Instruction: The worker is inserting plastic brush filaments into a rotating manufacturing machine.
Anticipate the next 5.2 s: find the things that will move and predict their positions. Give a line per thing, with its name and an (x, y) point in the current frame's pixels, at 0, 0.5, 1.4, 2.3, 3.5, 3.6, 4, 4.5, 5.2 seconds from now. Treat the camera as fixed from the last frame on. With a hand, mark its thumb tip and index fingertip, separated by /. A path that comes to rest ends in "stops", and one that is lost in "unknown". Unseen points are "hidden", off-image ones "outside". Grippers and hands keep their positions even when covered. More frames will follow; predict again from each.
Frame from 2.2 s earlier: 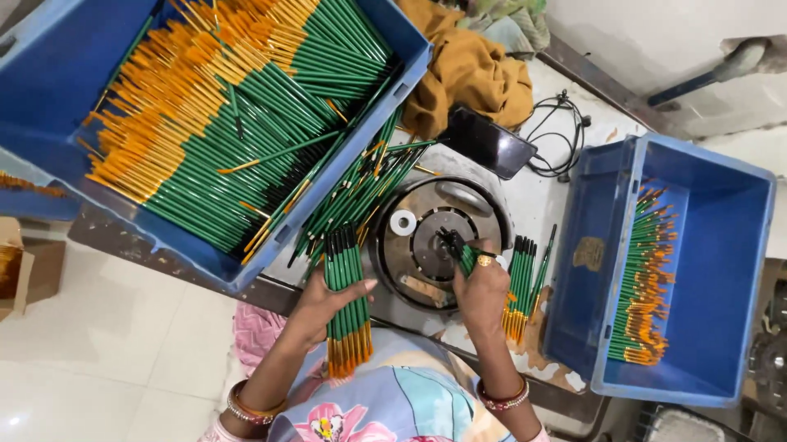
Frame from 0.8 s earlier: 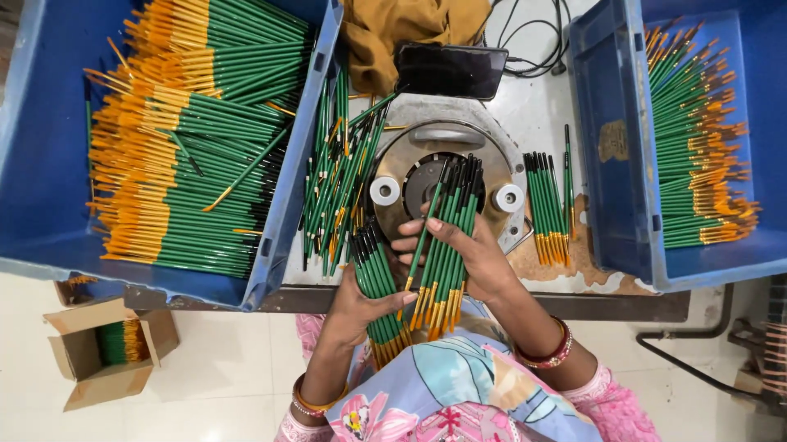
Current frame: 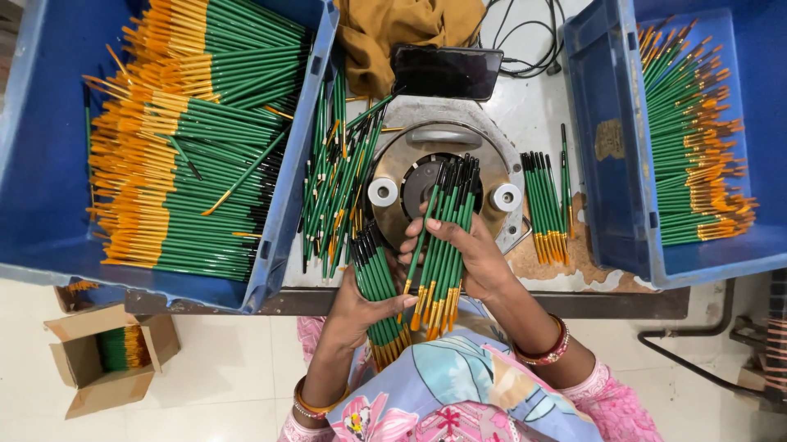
bunch of green paintbrushes: (379, 298) (380, 298) (346, 284) (351, 293) (380, 273) (387, 265) (356, 280) (349, 282) (344, 276)
bunch of green paintbrushes: (445, 248) (444, 249) (684, 213) hidden hidden hidden hidden hidden hidden
small bunch of green paintbrushes: hidden hidden hidden (513, 199) (435, 250) (460, 234) (460, 196) (461, 198) (516, 173)
left hand: (412, 300)/(399, 266) (414, 303)/(402, 267) (352, 271)/(352, 255) (356, 271)/(353, 260) (398, 289)/(377, 249) (397, 277)/(372, 242) (369, 265)/(365, 255) (359, 261)/(359, 251) (365, 268)/(363, 256)
right hand: (433, 224)/(422, 210) (432, 224)/(423, 211) (666, 207)/(669, 201) (539, 190)/(533, 190) (447, 239)/(454, 239) (451, 242)/(462, 238) (474, 200)/(479, 201) (450, 196)/(456, 193) (507, 191)/(498, 193)

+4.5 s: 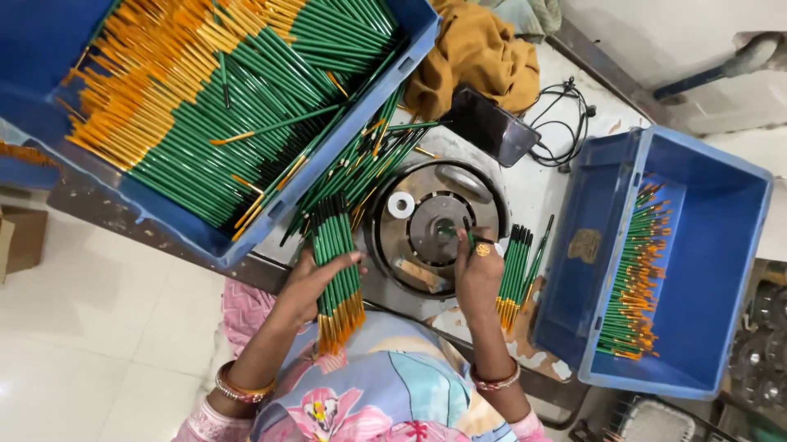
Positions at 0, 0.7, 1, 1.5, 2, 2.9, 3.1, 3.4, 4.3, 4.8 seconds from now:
bunch of green paintbrushes: (336, 275) (337, 268) (339, 281) (337, 279) (341, 290) (340, 287) (349, 295) (342, 285) (339, 280) (346, 284)
small bunch of green paintbrushes: (470, 239) (538, 240) (464, 236) (468, 237) (509, 265) (465, 239) (490, 261) (517, 260) (467, 234) (517, 259)
left hand: (356, 259)/(355, 250) (363, 269)/(360, 255) (364, 263)/(359, 252) (357, 270)/(353, 262) (370, 281)/(365, 262) (362, 280)/(358, 266) (373, 295)/(370, 277) (370, 284)/(368, 270) (356, 269)/(355, 258) (371, 283)/(369, 265)
right hand: (461, 234)/(466, 233) (527, 251)/(514, 250) (465, 243)/(472, 234) (462, 239)/(466, 228) (488, 267)/(483, 261) (462, 247)/(468, 230) (464, 250)/(465, 239) (496, 259)/(490, 261) (463, 236)/(470, 226) (496, 255)/(492, 254)

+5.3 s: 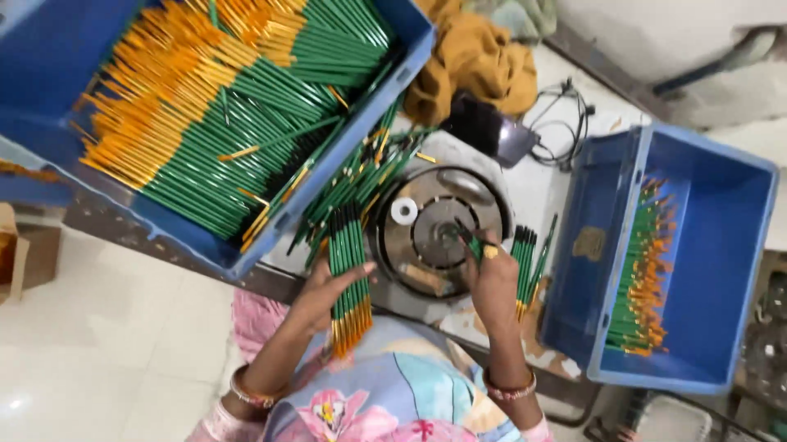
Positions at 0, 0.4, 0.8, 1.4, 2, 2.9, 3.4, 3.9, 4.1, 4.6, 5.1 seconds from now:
bunch of green paintbrushes: (349, 280) (346, 288) (375, 291) (342, 287) (351, 294) (344, 294) (200, 205) (143, 117) hidden hidden hidden
small bunch of green paintbrushes: (473, 246) (469, 243) (442, 291) (470, 251) (494, 248) (466, 250) (473, 225) (586, 280) (598, 278) hidden hidden
black smartphone: (489, 129) (489, 129) (489, 129) (489, 129) (489, 129) (489, 129) (489, 129) (489, 129) (489, 129) (479, 114) (529, 163)
left hand: (369, 273)/(364, 262) (365, 278)/(361, 265) (394, 306)/(391, 285) (362, 279)/(361, 268) (374, 293)/(371, 280) (363, 277)/(359, 274) (191, 234)/(233, 189) (167, 132)/(186, 100) (183, 115)/(185, 76) (195, 170)/(201, 170) (296, 230)/(257, 195)
right hand: (467, 251)/(475, 242) (464, 247)/(474, 233) (442, 292)/(442, 285) (466, 255)/(472, 239) (480, 251)/(481, 243) (461, 254)/(467, 240) (467, 239)/(481, 219) (593, 263)/(605, 245) (585, 273)/(601, 258) (509, 106)/(524, 85) (518, 173)/(531, 173)

